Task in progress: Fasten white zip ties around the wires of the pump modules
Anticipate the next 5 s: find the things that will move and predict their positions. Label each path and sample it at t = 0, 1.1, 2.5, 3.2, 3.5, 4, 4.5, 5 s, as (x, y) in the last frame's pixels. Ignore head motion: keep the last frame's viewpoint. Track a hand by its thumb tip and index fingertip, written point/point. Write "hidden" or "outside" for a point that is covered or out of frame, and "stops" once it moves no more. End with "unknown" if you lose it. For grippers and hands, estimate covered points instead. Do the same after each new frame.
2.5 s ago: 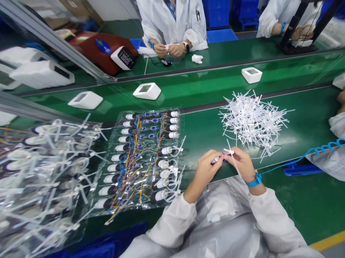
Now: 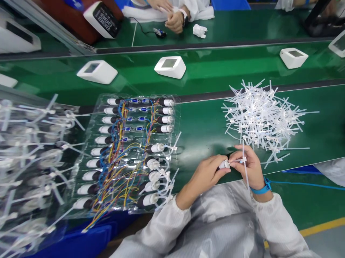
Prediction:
black and white pump module with wires and blue valve: (223, 164) (223, 164) (224, 164) (223, 163) (223, 163) (216, 154) (217, 151) (220, 152)
white cross-shaped tube tie: (244, 159) (243, 162) (245, 161) (242, 164) (240, 164) (234, 152) (234, 146) (235, 146)
left hand: (230, 168)/(229, 164) (232, 170)/(228, 165) (234, 170)/(230, 163) (231, 167)/(227, 165) (232, 168)/(226, 165) (221, 156)/(218, 149) (219, 154)/(219, 147) (218, 174)/(215, 160)
right hand: (229, 163)/(235, 147) (230, 164)/(232, 147) (232, 163)/(232, 163) (230, 164)/(228, 164) (229, 164)/(227, 165) (236, 156)/(232, 149) (239, 154)/(235, 146) (238, 156)/(233, 146)

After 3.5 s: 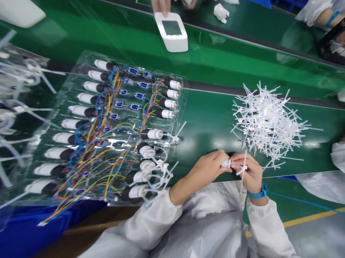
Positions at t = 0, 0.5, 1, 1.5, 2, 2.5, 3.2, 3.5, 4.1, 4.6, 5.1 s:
black and white pump module with wires and blue valve: (225, 163) (219, 153) (219, 150) (225, 152) (224, 150) (223, 147) (223, 150) stops
white cross-shaped tube tie: (244, 168) (239, 154) (240, 148) (240, 148) (240, 146) (239, 143) (242, 149) stops
left hand: (233, 169)/(227, 165) (223, 155)/(222, 149) (221, 153)/(222, 146) (221, 174)/(221, 160) (225, 169)/(229, 167) (223, 164)/(225, 159) (224, 165)/(226, 161) (224, 165)/(226, 161) (224, 165)/(227, 162) stops
right hand: (233, 165)/(230, 167) (240, 159)/(235, 151) (244, 157)/(240, 148) (242, 159)/(238, 148) (238, 161)/(234, 147) (236, 159)/(233, 150) (233, 162)/(231, 161) (232, 163)/(231, 162) (232, 164)/(231, 162) (231, 165)/(230, 162) (229, 165)/(228, 162)

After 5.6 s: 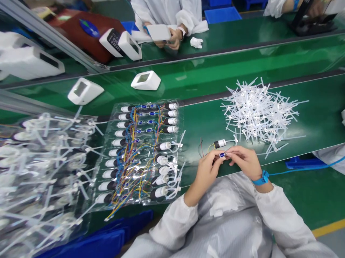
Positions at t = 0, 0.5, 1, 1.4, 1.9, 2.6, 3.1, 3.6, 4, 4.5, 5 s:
black and white pump module with wires and blue valve: (220, 143) (220, 144) (221, 144) (220, 145) (220, 144) (221, 145) (221, 145) (221, 146) (223, 142) (221, 152) (177, 176)
white cross-shaped tube tie: (236, 140) (236, 141) (237, 141) (236, 141) (235, 140) (237, 144) (237, 144) (236, 141) (238, 139) (237, 148) (198, 154)
left hand: (222, 157)/(224, 154) (222, 158)/(224, 157) (222, 156)/(221, 152) (220, 157)/(219, 156) (220, 157)/(220, 155) (223, 160)/(220, 160) (222, 159)/(223, 161) (221, 157)/(222, 146) (223, 150)/(226, 138) (225, 155)/(225, 150) (189, 178)/(193, 172)
right hand: (227, 154)/(225, 155) (226, 156)/(223, 158) (227, 155)/(223, 153) (226, 155)/(222, 157) (225, 155)/(220, 154) (225, 158)/(222, 159) (226, 158)/(222, 160) (228, 151)/(226, 149) (239, 146)/(240, 138) (247, 146)/(247, 136) (246, 146)/(244, 139)

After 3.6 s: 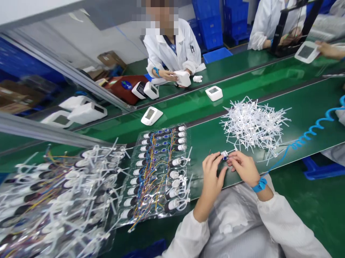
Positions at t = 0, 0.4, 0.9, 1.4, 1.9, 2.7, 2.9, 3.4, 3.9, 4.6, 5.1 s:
black and white pump module with wires and blue valve: (223, 155) (226, 152) (226, 160) (185, 176) (173, 148) (175, 152) (172, 149) (173, 150) (172, 153) (175, 154) (175, 154)
white cross-shaped tube tie: (236, 149) (240, 147) (239, 155) (201, 158) (185, 144) (188, 149) (184, 147) (185, 147) (185, 150) stops
left hand: (224, 165)/(224, 155) (227, 159)/(229, 148) (230, 164)/(229, 158) (193, 178)/(196, 174) (177, 152)/(172, 143) (174, 155)/(180, 145) (174, 154)/(176, 147) (177, 155)/(177, 149) (173, 157)/(178, 149) (175, 151)/(179, 149) (179, 153)/(182, 151)
right hand: (230, 158)/(228, 157) (239, 153)/(240, 146) (245, 152)/(246, 143) (244, 152)/(243, 146) (242, 152)/(240, 150) stops

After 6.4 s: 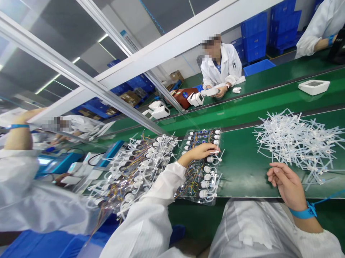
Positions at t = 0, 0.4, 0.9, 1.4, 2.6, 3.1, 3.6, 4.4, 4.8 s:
left hand: (217, 152)/(219, 153) (212, 149)/(218, 146) (208, 146)/(212, 144) (206, 146)/(207, 147) (207, 147)/(207, 148) (204, 143)/(204, 144) (206, 142)/(205, 142) (208, 148)/(206, 148) (207, 146)/(204, 150)

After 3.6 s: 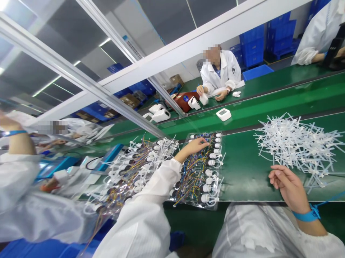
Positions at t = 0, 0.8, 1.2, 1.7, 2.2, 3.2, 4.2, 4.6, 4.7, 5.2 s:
black and white pump module with wires and blue valve: (216, 150) (216, 150) (216, 150) (214, 150) (212, 146) (207, 134) (207, 131) (206, 127) (206, 127) (202, 124)
left hand: (208, 145)/(206, 144) (210, 150)/(207, 151) (208, 149)/(206, 152) (208, 146)/(208, 149) (207, 140)/(205, 144) (200, 131)/(199, 133) (199, 129)/(198, 132) (198, 126)/(198, 129) (197, 124)/(197, 127) (194, 118)/(193, 123)

